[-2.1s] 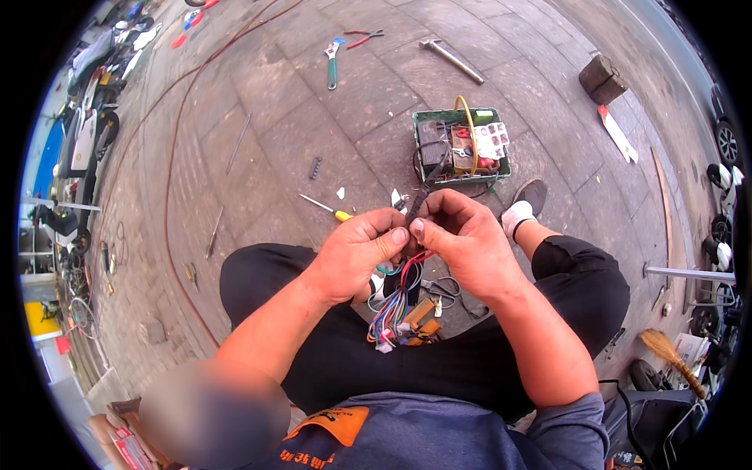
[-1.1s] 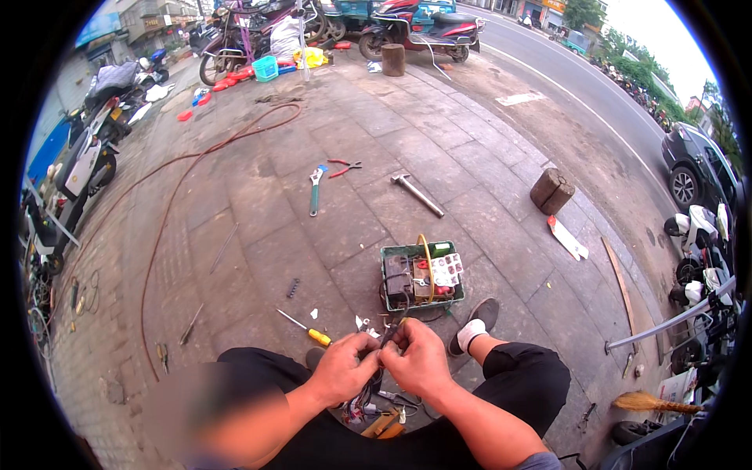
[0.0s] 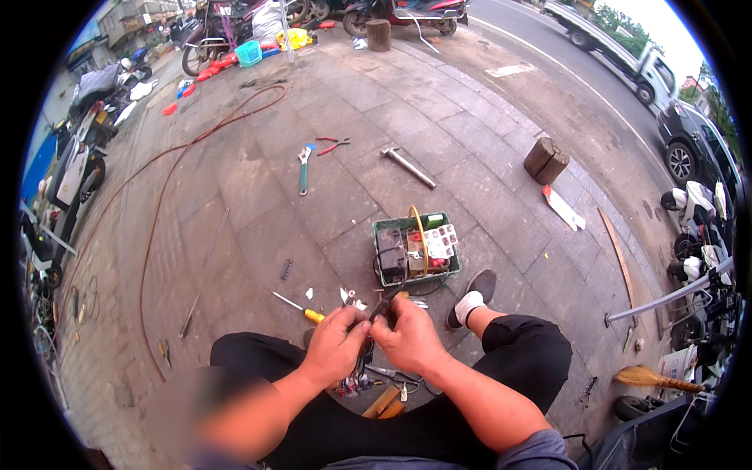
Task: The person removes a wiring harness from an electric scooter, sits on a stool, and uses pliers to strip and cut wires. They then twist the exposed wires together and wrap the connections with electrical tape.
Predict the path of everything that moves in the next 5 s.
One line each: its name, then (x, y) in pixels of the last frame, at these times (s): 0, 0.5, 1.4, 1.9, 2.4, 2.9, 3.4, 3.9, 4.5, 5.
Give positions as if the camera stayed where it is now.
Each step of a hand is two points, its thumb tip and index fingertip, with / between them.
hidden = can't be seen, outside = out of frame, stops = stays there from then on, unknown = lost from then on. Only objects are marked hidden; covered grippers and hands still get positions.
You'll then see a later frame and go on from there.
multicolored wiring harness: (367, 343) (372, 339) (350, 360) (345, 366) (374, 349) (379, 349) (370, 343) (378, 352) (376, 356) (375, 345)
left hand: (366, 327)/(364, 322) (366, 320)/(377, 322) (364, 321)/(372, 326) (361, 320)/(371, 326) (373, 346)/(367, 342) (374, 347)/(367, 343) (370, 335)/(363, 337) (374, 356)/(373, 349) (368, 361)/(368, 360) (369, 349)/(368, 342)
right hand: (376, 319)/(388, 318) (378, 314)/(384, 315) (387, 329)/(386, 318) (378, 339)/(367, 327) (390, 336)/(391, 334) (395, 344)/(391, 335) (384, 341)/(380, 332) (386, 356)/(391, 347) (383, 352)/(391, 346) (380, 337)/(380, 341)

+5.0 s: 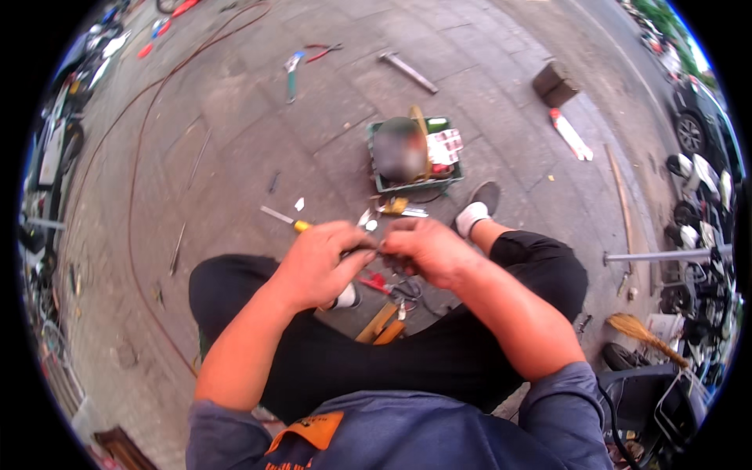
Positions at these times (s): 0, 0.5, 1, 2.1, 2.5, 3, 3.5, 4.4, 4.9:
multicolored wiring harness: (376, 253) (383, 250) (377, 240) (367, 216) (373, 222) (339, 200) (263, 175) (294, 161) (284, 183)
metal scissors: (402, 290) (402, 290) (402, 290) (402, 290) (402, 290) (402, 290) (395, 292) (422, 235) (360, 203)
left hand: (369, 258)/(368, 248) (374, 261)/(372, 248) (363, 241)/(343, 217) (358, 249)/(356, 235) (366, 237)/(357, 233) (311, 192)/(328, 209) (275, 190)/(291, 185) (320, 175)/(327, 170) (324, 205)/(330, 191)
right hand: (381, 242)/(381, 248) (388, 243)/(394, 248) (387, 236)/(386, 237) (383, 234)/(389, 224) (387, 226)/(388, 220) (366, 258)/(372, 249) (415, 297)/(417, 297) (441, 232)/(435, 226) (383, 240)/(404, 204)

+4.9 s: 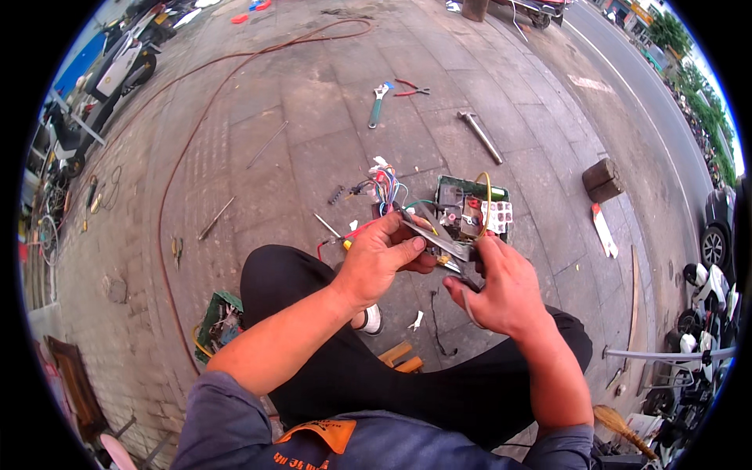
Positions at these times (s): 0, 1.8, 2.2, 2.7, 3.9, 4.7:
multicolored wiring harness: (390, 207) (418, 263) (418, 269) (438, 268) (450, 281) (449, 282)
metal scissors: (452, 248) (442, 264) (442, 255) (446, 257) (453, 256) (452, 258)
left hand: (420, 239)/(427, 228) (406, 218)/(409, 225) (414, 231)/(419, 229) (414, 243)/(419, 230) (426, 246)/(429, 243) (432, 254)/(439, 245)
right hand: (455, 283)/(481, 260) (439, 292)/(458, 279) (438, 287)/(458, 268) (440, 288)/(463, 266) (454, 279)/(472, 262) (456, 280)/(474, 262)

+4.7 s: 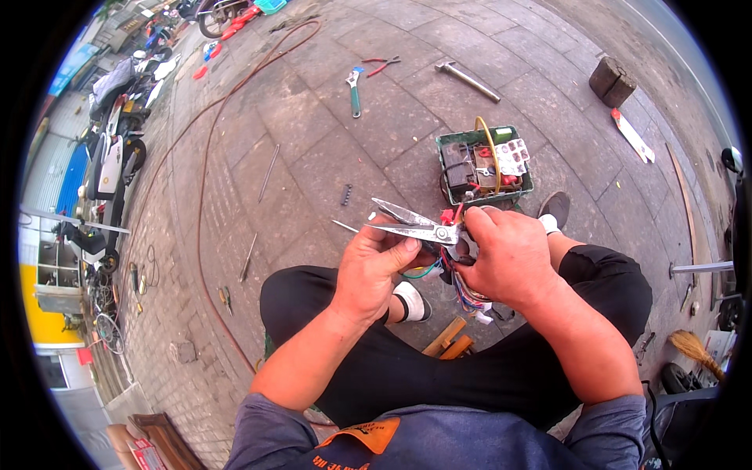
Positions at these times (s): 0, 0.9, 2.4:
multicolored wiring harness: (444, 261) (442, 258) (413, 238)
left hand: (413, 237)/(421, 223) (409, 237)/(414, 225) (377, 224)/(377, 207)

